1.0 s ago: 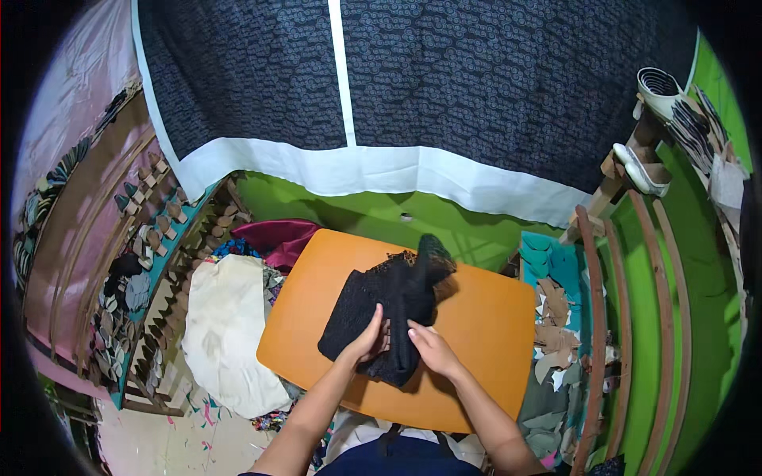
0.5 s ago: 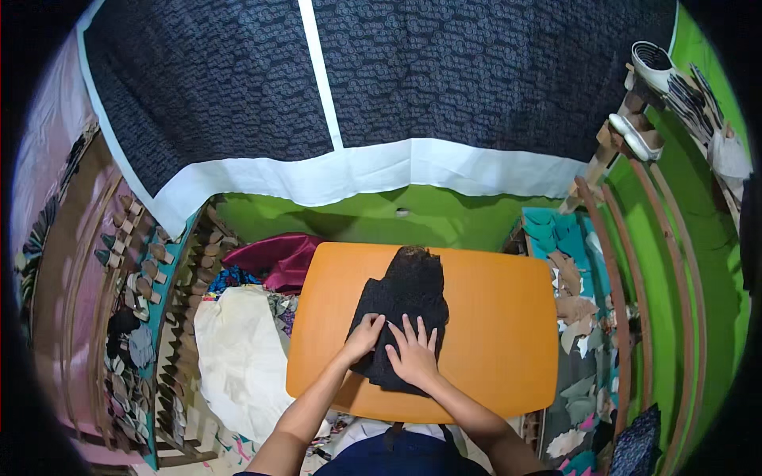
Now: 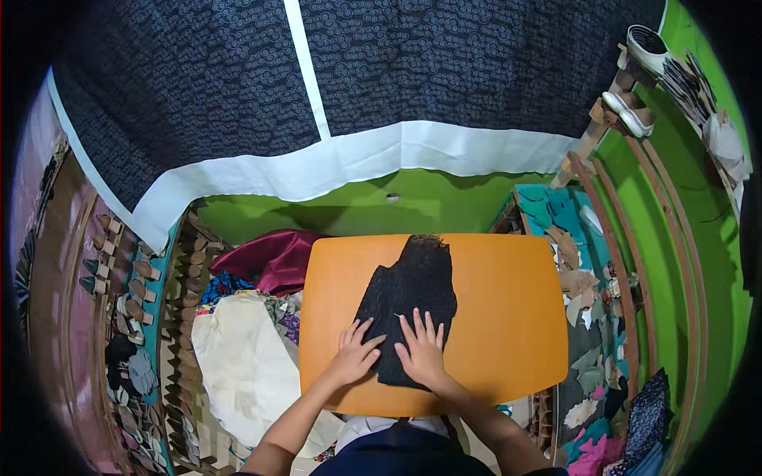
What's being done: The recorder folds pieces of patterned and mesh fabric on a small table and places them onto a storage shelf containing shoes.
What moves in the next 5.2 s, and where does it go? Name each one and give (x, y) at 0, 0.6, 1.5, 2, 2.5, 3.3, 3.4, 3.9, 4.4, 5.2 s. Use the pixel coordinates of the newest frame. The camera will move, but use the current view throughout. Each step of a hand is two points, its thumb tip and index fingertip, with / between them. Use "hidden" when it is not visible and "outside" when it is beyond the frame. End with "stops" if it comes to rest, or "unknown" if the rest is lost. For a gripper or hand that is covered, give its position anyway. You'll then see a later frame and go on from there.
black mesh lace fabric: (407, 306) (403, 312) (404, 312) (415, 301) (409, 306) (412, 281) (398, 289) (395, 304) (390, 307) (539, 341)
left hand: (382, 356)/(381, 339) (384, 367)/(376, 351) (393, 357)/(383, 348) (401, 352)/(368, 322) (397, 349)/(364, 321) (410, 311)/(410, 306) (400, 322)/(399, 315) (385, 338)/(391, 333) (387, 341)/(385, 330) (517, 353)/(517, 335)
right hand: (396, 345)/(401, 319) (404, 328)/(409, 310) (409, 307)/(419, 282) (403, 326)/(406, 304) (425, 357)/(433, 337) (413, 338)/(416, 321) (407, 351)/(409, 330) (395, 344)/(402, 319) (405, 345)/(401, 315) (553, 377)/(556, 358)

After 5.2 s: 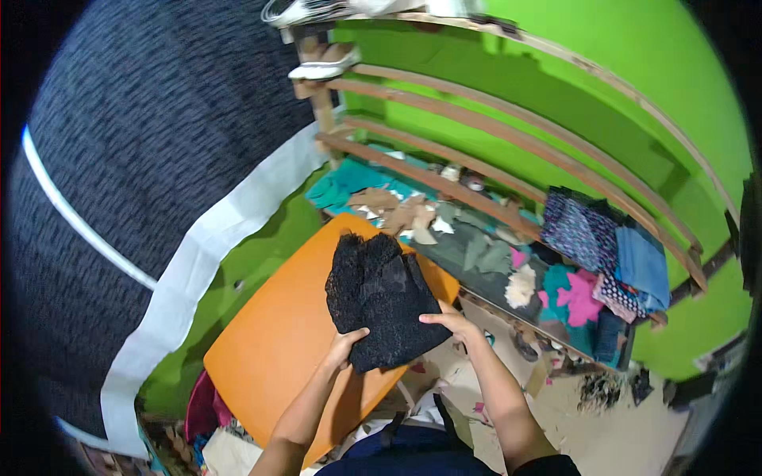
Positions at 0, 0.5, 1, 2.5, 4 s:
black mesh lace fabric: (383, 305) (510, 227) (526, 212) (584, 213) (600, 217)
left hand: (369, 331)/(365, 316) (482, 246)/(481, 242) (501, 215)/(502, 219) (585, 214)/(588, 200) (547, 251)/(547, 230)
right hand: (422, 319)/(422, 299) (539, 257)/(530, 247) (552, 229)/(545, 232) (591, 214)/(596, 201) (549, 257)/(554, 232)

